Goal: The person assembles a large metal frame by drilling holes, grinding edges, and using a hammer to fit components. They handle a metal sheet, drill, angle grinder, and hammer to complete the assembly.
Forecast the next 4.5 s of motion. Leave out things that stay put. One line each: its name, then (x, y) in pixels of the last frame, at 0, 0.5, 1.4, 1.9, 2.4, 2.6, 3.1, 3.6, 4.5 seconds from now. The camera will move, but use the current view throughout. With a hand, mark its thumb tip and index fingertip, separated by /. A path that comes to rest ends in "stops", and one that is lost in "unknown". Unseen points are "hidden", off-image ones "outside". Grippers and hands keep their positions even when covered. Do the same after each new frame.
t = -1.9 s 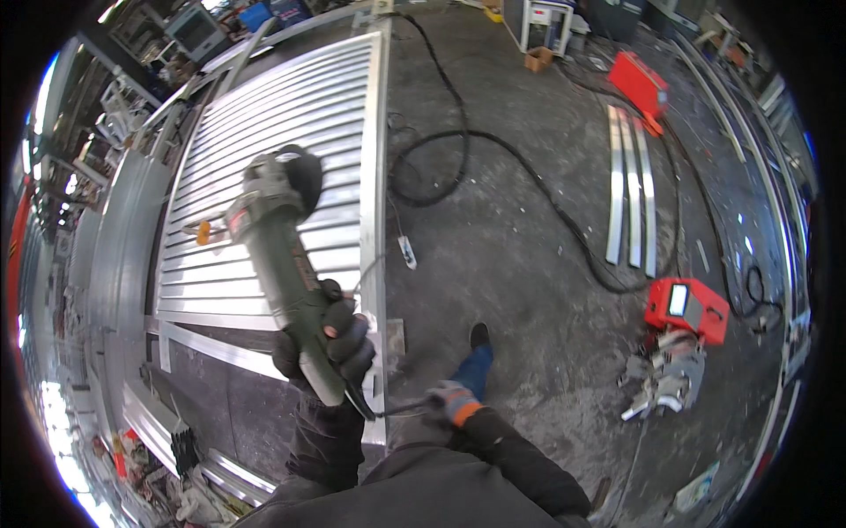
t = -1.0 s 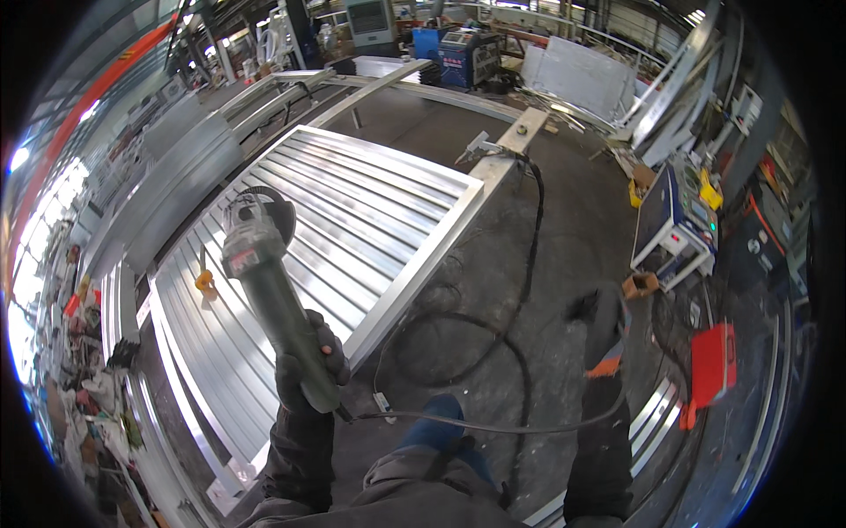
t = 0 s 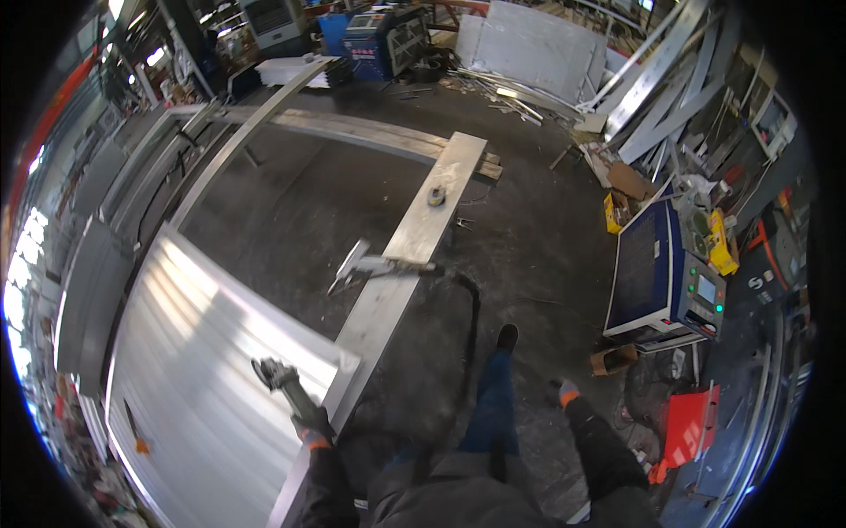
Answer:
green angle grinder: (291, 388) (351, 432) (446, 395) (348, 408) (326, 386) (325, 379) (329, 377) (357, 386) (381, 377)
flat metal file with black and yellow handle: hidden (468, 215) (506, 187) (565, 189) (553, 99) (480, 42) (257, 176) (201, 327) (205, 328)
left hand: (321, 409)/(303, 412) (381, 415)/(369, 431) (479, 386)/(471, 402) (359, 410)/(355, 420) (347, 368)/(342, 394) (354, 363)/(345, 397) (357, 358)/(354, 388) (376, 364)/(374, 384) (388, 356)/(393, 368)
right hand: (552, 375)/(546, 373) (511, 205)/(507, 205) (516, 190)/(515, 193) (551, 176)/(553, 177) (561, 110)/(564, 108) (514, 80)/(515, 77) (307, 158)/(302, 160) (212, 294)/(204, 297) (216, 291)/(209, 292)

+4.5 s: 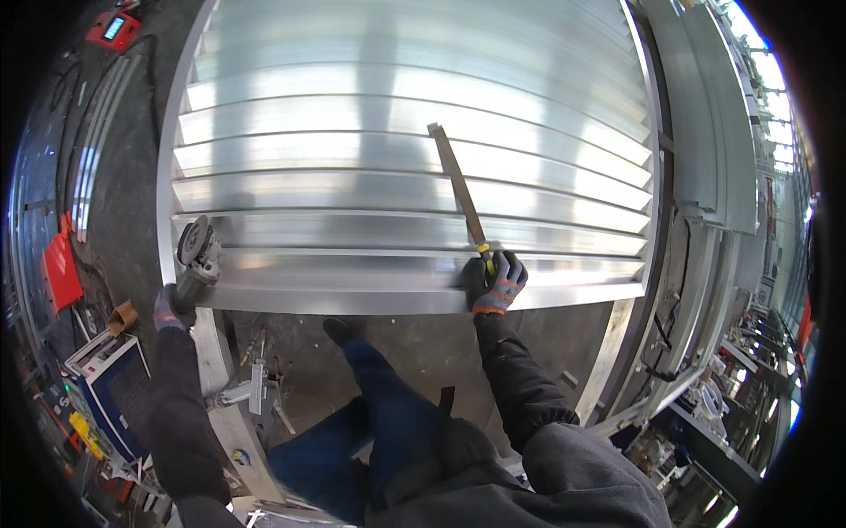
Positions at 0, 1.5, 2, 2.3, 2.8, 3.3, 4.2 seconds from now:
green angle grinder: (194, 271) (680, 372) (633, 347) (624, 333) (618, 325) stops
flat metal file with black and yellow handle: (464, 198) (467, 220) stops
left hand: (193, 300)/(185, 290) (653, 394)/(646, 372) (607, 382)/(603, 382) (620, 349)/(613, 338) (627, 343)/(621, 334) (620, 348)/(612, 338) (621, 347)/(613, 338)
right hand: (479, 263)/(496, 255) (679, 377)/(675, 362) (631, 346)/(626, 345) (609, 339)/(608, 338) (605, 341)/(603, 338) (613, 342)/(608, 337) (614, 337)/(609, 336)

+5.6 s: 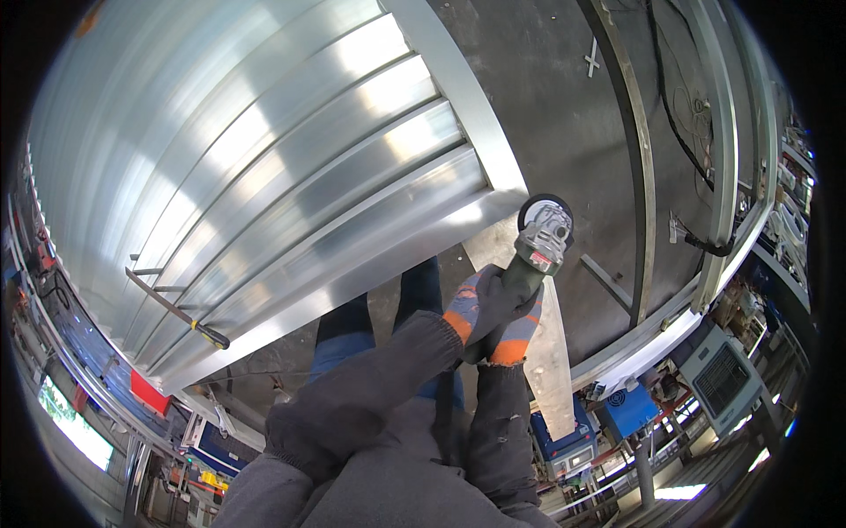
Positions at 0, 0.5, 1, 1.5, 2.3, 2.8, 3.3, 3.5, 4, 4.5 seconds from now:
green angle grinder: (531, 264) (523, 261) (546, 265) (486, 262) (501, 260) (507, 257) (439, 289) (348, 319) (182, 359) (200, 346)
flat metal file with black and yellow handle: (172, 308) (172, 308) (172, 308) (172, 308) (172, 308) (172, 308) (172, 308) (172, 308) (172, 308) (179, 285)
left hand: (522, 308)/(513, 287) (521, 305)/(510, 294) (534, 303)/(517, 289) (490, 301)/(480, 291) (502, 306)/(491, 295) (501, 306)/(489, 297) (413, 381)/(404, 336) (387, 357)/(371, 312) (250, 345)/(239, 326) (252, 351)/(236, 351)
right hand: (520, 286)/(516, 278) (515, 287)/(512, 274) (531, 289)/(524, 278) (452, 299)/(476, 278) (472, 292)/(481, 276) (472, 294)/(478, 278) (403, 292)/(408, 282) (366, 278)/(375, 267) (221, 297)/(228, 287) (242, 299)/(247, 287)

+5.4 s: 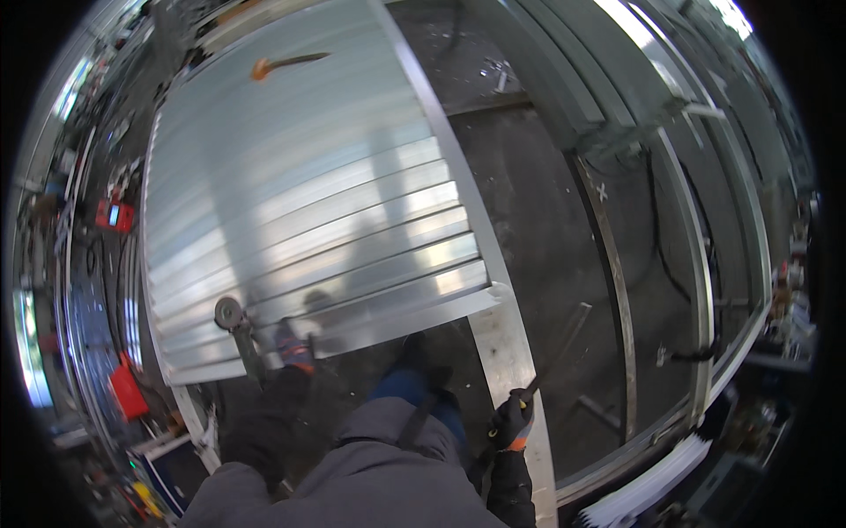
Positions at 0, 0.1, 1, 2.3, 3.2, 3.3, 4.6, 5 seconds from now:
flat metal file with black and yellow handle: (554, 359) (576, 369) (531, 244) (399, 163) (450, 203) (461, 215) (454, 210) (452, 206)
left hand: (303, 324)/(285, 311) (371, 298)/(354, 276) (453, 273)/(439, 249) (450, 250)/(439, 239) (456, 180)/(442, 199) (452, 191)/(449, 209) (450, 198)/(451, 211) (443, 188)/(444, 201)
right hand: (513, 396)/(513, 394) (523, 402)/(525, 399) (544, 320)/(543, 322) (440, 155)/(441, 157) (450, 153)/(446, 154) (456, 164)/(450, 172) (444, 154)/(443, 151) (441, 151)/(439, 144)

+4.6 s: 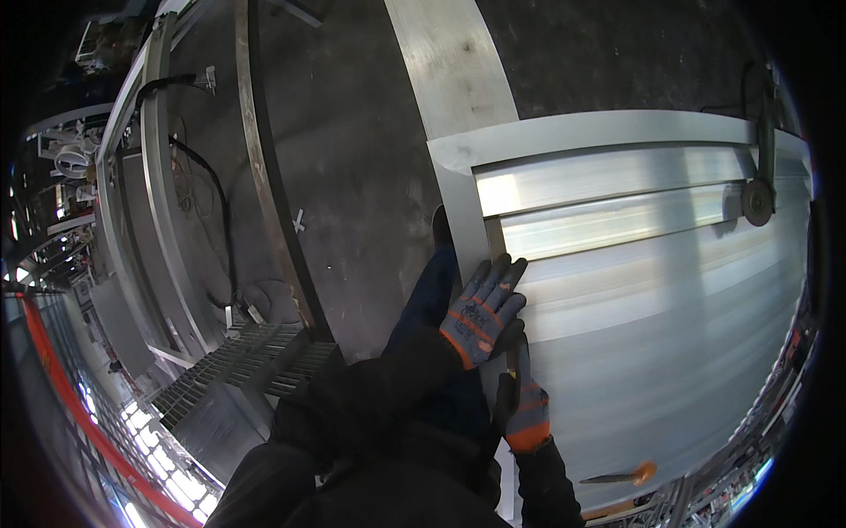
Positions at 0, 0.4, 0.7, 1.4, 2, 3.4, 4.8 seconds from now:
flat metal file with black and yellow handle: (505, 293) (510, 301) (509, 296) (507, 299) (511, 310) (509, 295) (512, 311)
left hand: (517, 321)/(516, 298) (525, 340)/(527, 317) (522, 327)/(522, 303) (519, 334)/(518, 311) (525, 343)/(523, 320) (527, 336)/(522, 319) (523, 345)/(526, 326)
right hand: (508, 381)/(506, 384) (514, 393)/(513, 400) (511, 389)/(515, 391) (508, 394)/(508, 393) (511, 399)/(512, 393) (513, 402)/(516, 401) (515, 406)/(515, 404)

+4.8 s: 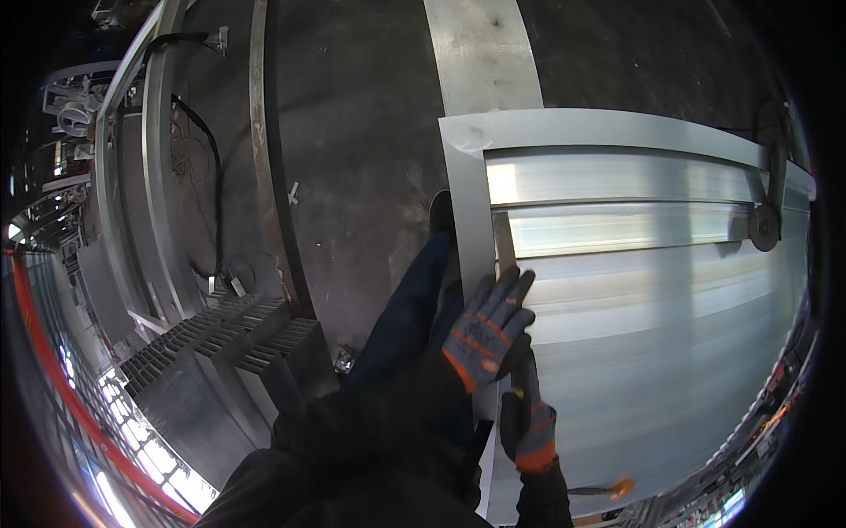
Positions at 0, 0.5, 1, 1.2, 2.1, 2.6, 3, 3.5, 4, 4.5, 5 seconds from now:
flat metal file with black and yellow handle: (512, 301) (510, 329) (514, 323) (513, 304) (514, 317) (512, 299) (512, 322) (513, 319) (508, 306) (559, 372) (595, 374)
left hand: (520, 338)/(526, 318) (468, 279)/(480, 262) (464, 277)/(479, 257) (461, 284)/(472, 262) (464, 277)/(474, 256) (462, 279)/(476, 255) (465, 280)/(474, 256) (470, 277)/(479, 258) (458, 277)/(472, 255) (460, 292)/(469, 262) (486, 389)/(493, 374)
right hand: (506, 404)/(506, 403) (505, 409)/(509, 394) (508, 413)/(513, 403) (503, 421)/(508, 403) (505, 407)/(514, 390) (506, 408)/(511, 402) (502, 405)/(506, 402) (505, 409)/(510, 394) (503, 411)/(510, 391) (527, 443)/(542, 416) (532, 438)/(540, 432)

